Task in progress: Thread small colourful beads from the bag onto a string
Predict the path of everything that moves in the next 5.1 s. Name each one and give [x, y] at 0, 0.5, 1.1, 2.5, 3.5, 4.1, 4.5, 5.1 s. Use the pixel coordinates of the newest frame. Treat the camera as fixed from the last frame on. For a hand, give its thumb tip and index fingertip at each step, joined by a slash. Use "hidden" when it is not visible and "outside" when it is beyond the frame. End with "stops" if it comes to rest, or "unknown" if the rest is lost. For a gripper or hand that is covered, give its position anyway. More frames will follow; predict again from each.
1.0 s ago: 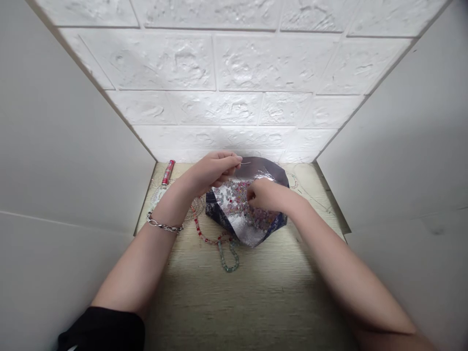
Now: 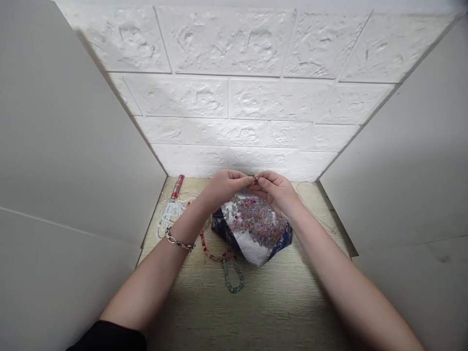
left hand: [254, 179]/[252, 189] [256, 180]/[255, 189] [257, 183]/[254, 192] [253, 175]/[249, 185] [247, 189]/[245, 195] [245, 188]/[244, 195] [246, 185]/[244, 193] [252, 184]/[251, 196]
right hand: [259, 180]/[258, 178] [257, 182]/[255, 180] [260, 186]/[258, 192] [263, 211]/[256, 213] [237, 210]/[234, 210] [234, 216]/[230, 214] [233, 214]/[233, 216] [258, 183]/[256, 183]

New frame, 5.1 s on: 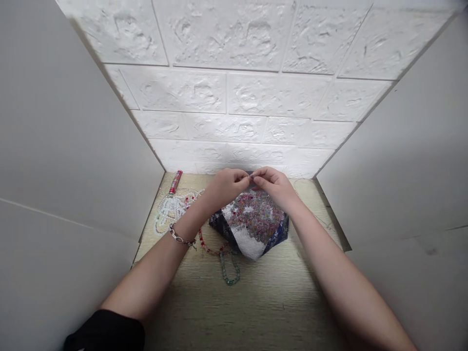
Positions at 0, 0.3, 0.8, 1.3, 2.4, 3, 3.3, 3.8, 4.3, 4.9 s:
right hand: [255, 179]/[253, 179] [255, 182]/[254, 179] [255, 183]/[252, 180] [256, 181]/[252, 178] [255, 180]/[253, 179] [253, 183]/[250, 181] [253, 183]/[250, 183] [256, 187]/[255, 191] stops

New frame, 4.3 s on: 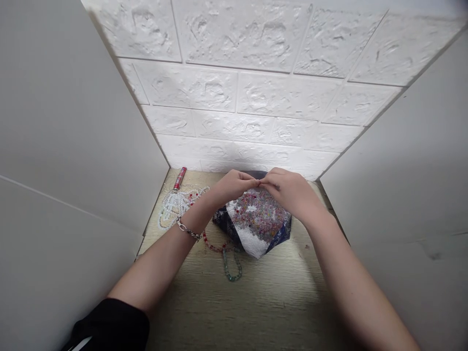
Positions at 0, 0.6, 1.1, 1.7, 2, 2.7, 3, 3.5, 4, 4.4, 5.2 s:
left hand: [263, 182]/[258, 192] [262, 179]/[257, 191] [263, 176]/[257, 189] [263, 181]/[258, 194] [262, 182]/[259, 195] [261, 181]/[257, 193] [262, 178]/[260, 195] [257, 180]/[249, 188] [265, 181]/[257, 190] [266, 182]/[261, 191] [265, 183]/[261, 193]
right hand: [264, 184]/[260, 189] [262, 185]/[261, 186] [262, 181]/[258, 182] [266, 184]/[264, 192] [263, 186]/[263, 193] [262, 185]/[258, 185] [262, 185]/[259, 189] [264, 177]/[263, 181] [268, 179]/[264, 175] stops

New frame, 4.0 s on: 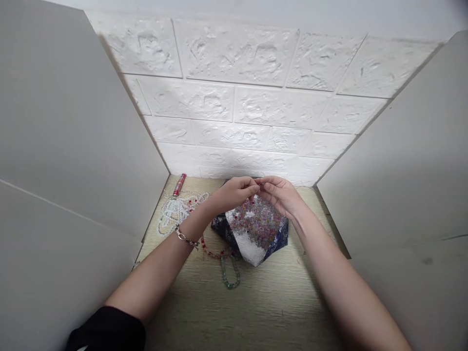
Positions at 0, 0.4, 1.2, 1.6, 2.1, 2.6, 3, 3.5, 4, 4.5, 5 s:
left hand: [261, 188]/[254, 196] [262, 189]/[258, 198] [262, 190]/[259, 199] [263, 190]/[256, 200] [261, 190]/[253, 199] [262, 190]/[253, 199] [263, 189]/[253, 201] [262, 183]/[253, 197] [263, 181]/[258, 193] [267, 197]/[273, 209] [264, 221]/[260, 236]
right hand: [264, 185]/[261, 182] [265, 184]/[261, 182] [266, 183]/[261, 182] [265, 185]/[260, 183] [266, 186]/[262, 183] [264, 187]/[261, 183] [262, 188]/[259, 184] [260, 184]/[254, 184] [264, 182]/[263, 185] [274, 179]/[278, 190] [407, 131]/[402, 142]

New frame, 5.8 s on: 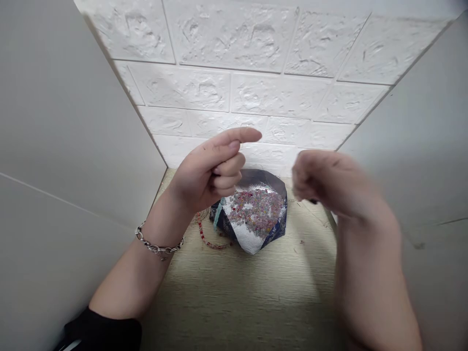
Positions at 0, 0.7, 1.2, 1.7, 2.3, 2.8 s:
string threaded with colourful beads: [205, 237] [204, 239] [199, 224] [193, 204] [205, 226] [208, 227]
left hand: [239, 145]/[257, 138] [262, 164]/[283, 141] [181, 101]/[243, 96] [121, 70]/[227, 114] [246, 181]/[246, 202] [261, 200]/[267, 202]
right hand: [298, 157]/[305, 180] [242, 179]/[246, 198] unknown

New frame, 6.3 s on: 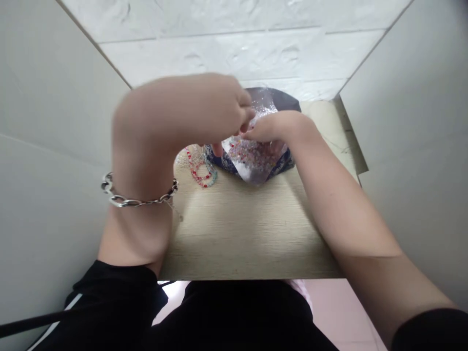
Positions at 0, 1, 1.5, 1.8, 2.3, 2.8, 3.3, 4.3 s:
left hand: [246, 120]/[226, 134] [213, 121]/[211, 136] [216, 124]/[213, 137] [216, 125]/[212, 138] [219, 125]/[215, 139] [217, 124]/[213, 138] [217, 125]/[207, 140] [215, 126]/[209, 140]

